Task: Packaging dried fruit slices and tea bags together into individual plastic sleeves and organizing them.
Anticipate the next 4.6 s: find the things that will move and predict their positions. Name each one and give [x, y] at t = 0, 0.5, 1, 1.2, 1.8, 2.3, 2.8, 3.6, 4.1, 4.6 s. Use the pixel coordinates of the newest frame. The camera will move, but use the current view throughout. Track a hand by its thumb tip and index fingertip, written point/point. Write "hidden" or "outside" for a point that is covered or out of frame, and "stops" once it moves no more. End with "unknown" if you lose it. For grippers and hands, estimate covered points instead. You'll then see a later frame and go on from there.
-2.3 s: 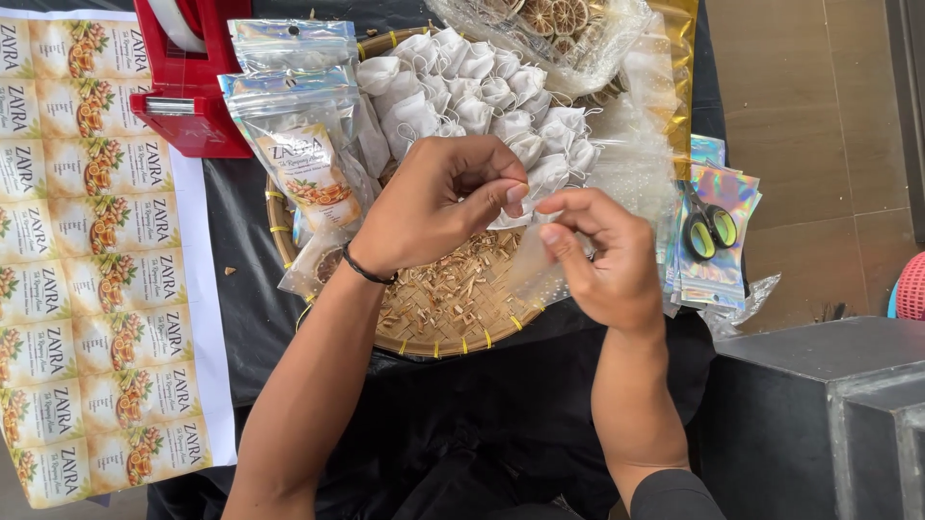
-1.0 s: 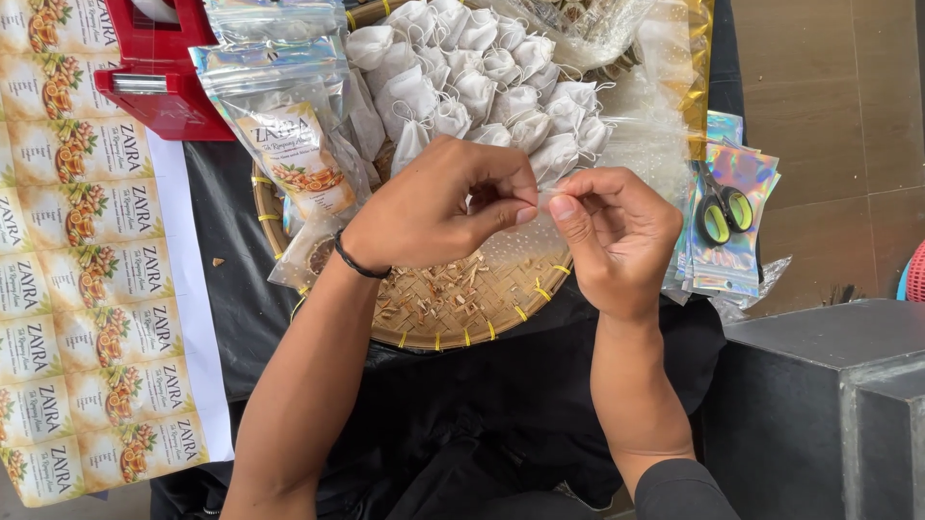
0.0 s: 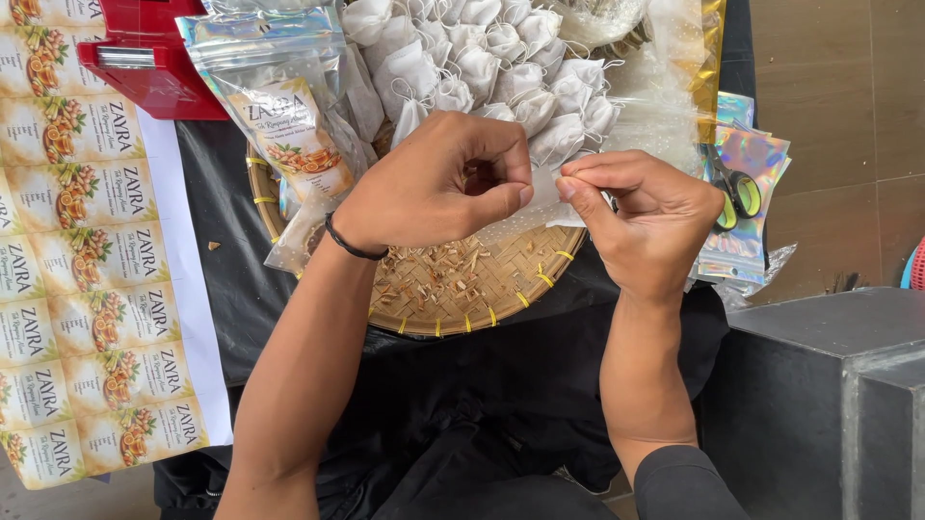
clear dotted plastic sleeve: [523, 209] [522, 210] [514, 201] [519, 199] [530, 188] [539, 185] [538, 183] [536, 186] [534, 181] [532, 167]
thin clear adhesive backing strip: hidden hidden hidden hidden [696, 120] [751, 115] [765, 120] [749, 121] [743, 120] [734, 115]
left hand: [519, 198]/[509, 202] [516, 200]/[512, 204] [514, 184]/[503, 193] [520, 184]/[506, 193] [529, 172]/[517, 182] [533, 171]/[522, 176] [529, 170]/[519, 175] [526, 171]/[519, 175] [526, 166]/[515, 171] [530, 151]/[518, 169]
right hand: [564, 187]/[580, 182] [565, 183]/[625, 156] [623, 160]/[606, 195] [660, 153]/[651, 220] [714, 127]/[737, 118] [785, 129]/[789, 120] [807, 122]/[797, 131] [783, 126]/[817, 122] [768, 143]/[773, 133] [768, 135]/[767, 121]

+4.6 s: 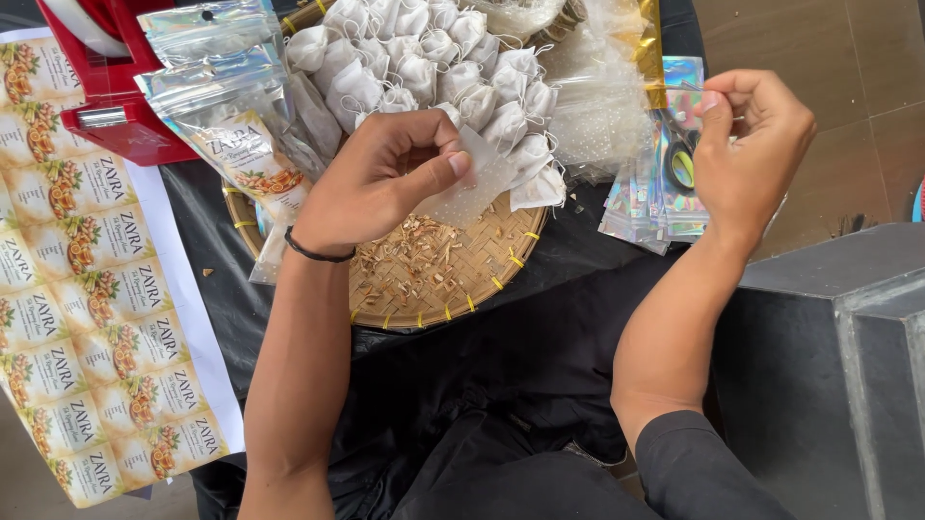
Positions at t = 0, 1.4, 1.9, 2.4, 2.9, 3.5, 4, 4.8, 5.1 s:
clear dotted plastic sleeve: [471, 179] [455, 206] [440, 223] [442, 221] [460, 179] [465, 204] [467, 204] [463, 201] [448, 178]
left hand: [466, 165]/[458, 183] [461, 179]/[467, 189] [458, 185]/[457, 192] [466, 193]/[464, 193] [484, 232]/[492, 121] [494, 259]/[495, 203] [491, 253]/[499, 200] [498, 257]/[490, 213] [490, 210]/[484, 188]
right hand: [713, 102]/[708, 90] [475, 208]/[473, 208] [469, 226]/[459, 232] [463, 232]/[446, 226] [472, 220]/[469, 217] [474, 224]/[471, 240] [472, 226]/[478, 251] [468, 206]/[457, 216] [486, 205]/[456, 169]

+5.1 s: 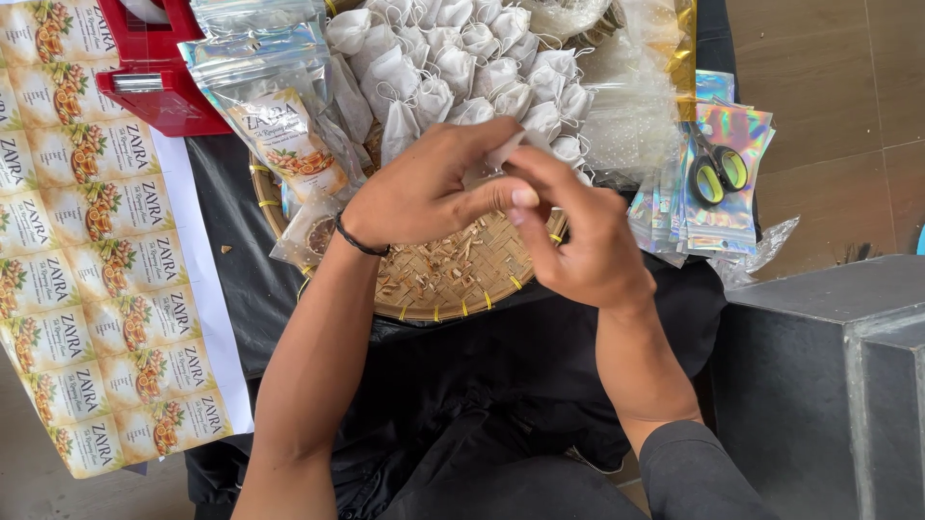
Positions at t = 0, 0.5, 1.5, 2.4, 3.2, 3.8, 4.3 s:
clear dotted plastic sleeve: [496, 165] [480, 102] [468, 101] [501, 128] [511, 137] [501, 158] [494, 185]
white tea bag: hidden [487, 175] [517, 166] [569, 141] [653, 138] [560, 153] [529, 178]
left hand: [539, 200]/[530, 178] [492, 117]/[511, 97] [466, 98]/[501, 90] [505, 133]/[524, 130] [513, 152]/[529, 135] [516, 194]/[544, 162] [517, 211]/[527, 184]
right hand: [529, 196]/[505, 156] [603, 171]/[609, 145] [553, 178]/[551, 163] [618, 142]/[633, 137] [710, 155]/[728, 134] [598, 172]/[630, 159] [548, 187]/[576, 166]

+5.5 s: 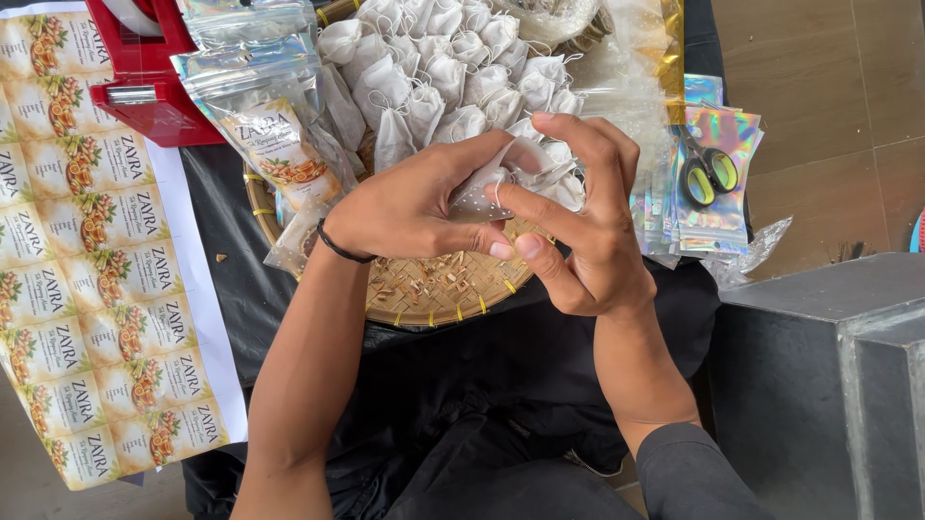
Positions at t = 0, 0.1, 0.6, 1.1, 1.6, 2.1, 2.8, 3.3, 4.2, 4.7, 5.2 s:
clear dotted plastic sleeve: [491, 185] [490, 183] [489, 184] [485, 183] [466, 145] [465, 132] [472, 133] [473, 118] [487, 177] stops
white tea bag: [487, 192] [483, 191] [482, 193] [476, 192] [458, 150] [456, 142] [463, 142] [461, 133] [479, 185] stops
dried lime slice: hidden hidden hidden hidden hidden hidden outside outside [535, 170] [520, 189] [514, 192]
left hand: [504, 255]/[529, 171] [508, 255]/[530, 174] [501, 257]/[528, 168] [502, 252]/[529, 172] [506, 207]/[499, 130] [496, 193]/[493, 124] [512, 194]/[509, 118] [511, 174]/[513, 102] [528, 239]/[553, 163] [528, 244]/[538, 180] [525, 249]/[541, 176]
right hand: [516, 238]/[486, 192] [520, 231]/[508, 189] [509, 230]/[496, 194] [522, 251]/[482, 199] [603, 50]/[600, 22] outside outside [581, 17]/outside [550, 198]/[544, 185] [534, 182]/[527, 179] [523, 194]/[533, 187]

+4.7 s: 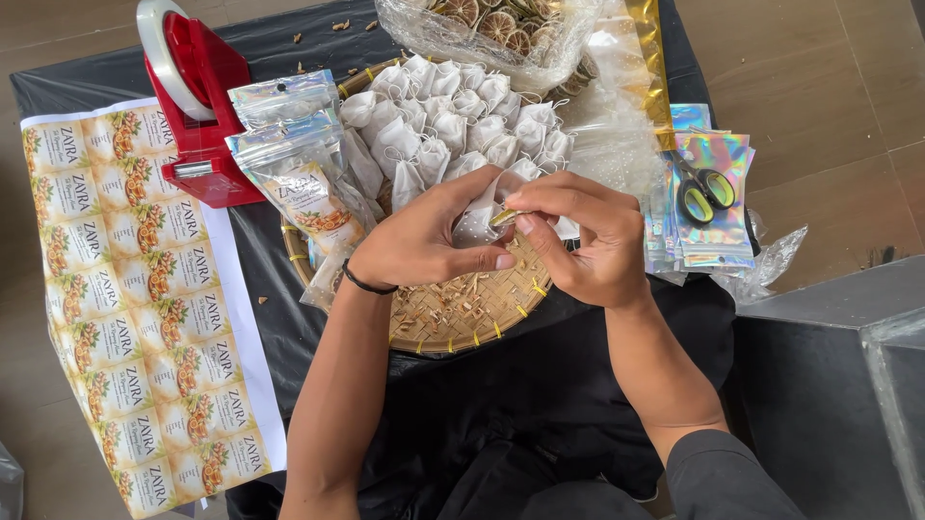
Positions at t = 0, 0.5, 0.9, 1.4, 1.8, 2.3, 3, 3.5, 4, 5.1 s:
dried lime slice: [507, 217] [504, 220] [499, 221] [491, 226] [484, 231] [484, 240] [474, 242] [471, 245] [478, 230] [478, 233]
left hand: [520, 262]/[525, 209] [518, 266]/[527, 205] [513, 270]/[528, 207] [513, 271]/[526, 206] [513, 271]/[528, 206] [510, 279]/[527, 203] [502, 280]/[521, 195] [502, 282]/[522, 194] [493, 268]/[505, 203] [487, 257]/[505, 197]
right hand: [519, 210]/[512, 208] [512, 221]/[519, 215] [508, 221]/[512, 212] [506, 218]/[504, 217] [507, 220]/[495, 222] [500, 232]/[497, 235] [486, 232]/[481, 242] [484, 234]/[477, 242] [506, 217]/[497, 223] [500, 221]/[488, 227]

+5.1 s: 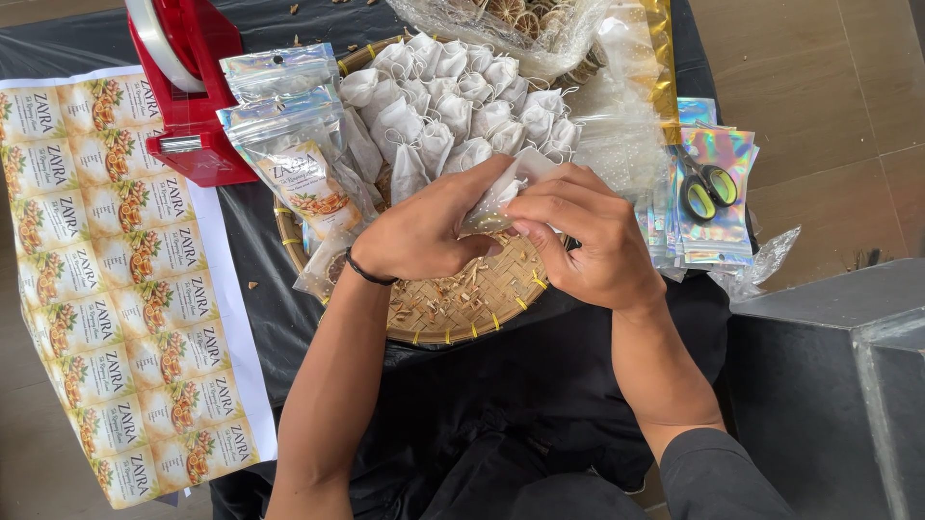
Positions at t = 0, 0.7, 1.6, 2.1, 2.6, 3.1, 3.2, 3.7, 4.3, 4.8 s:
clear dotted plastic sleeve: [502, 198] [509, 191] [514, 180] [514, 200] [513, 206] [516, 214] [520, 217] [521, 229] [523, 244] [522, 248]
white tea bag: [499, 198] [503, 195] [510, 184] [520, 192] [525, 200] [524, 205] [524, 205] [521, 218] [521, 233] [522, 236]
dried lime slice: [490, 224] hidden hidden [513, 223] [512, 226] [516, 231] [521, 233] [519, 242] [523, 257] [524, 260]
left hand: [497, 250]/[519, 187] [517, 235]/[526, 211] [520, 203]/[537, 160] [519, 197]/[537, 176] [513, 192]/[539, 170] [514, 198]/[538, 176] [508, 195]/[534, 180] [502, 207]/[521, 193] [504, 230]/[516, 223] [503, 227]/[511, 236]
right hand: [515, 212]/[502, 218] [524, 201]/[512, 200] [536, 206]/[569, 143] [539, 182]/[542, 180] [545, 184]/[544, 183] [545, 188]/[549, 189] [546, 188]/[551, 184] [548, 195]/[546, 198] [560, 212]/[550, 229] [561, 211]/[548, 240]

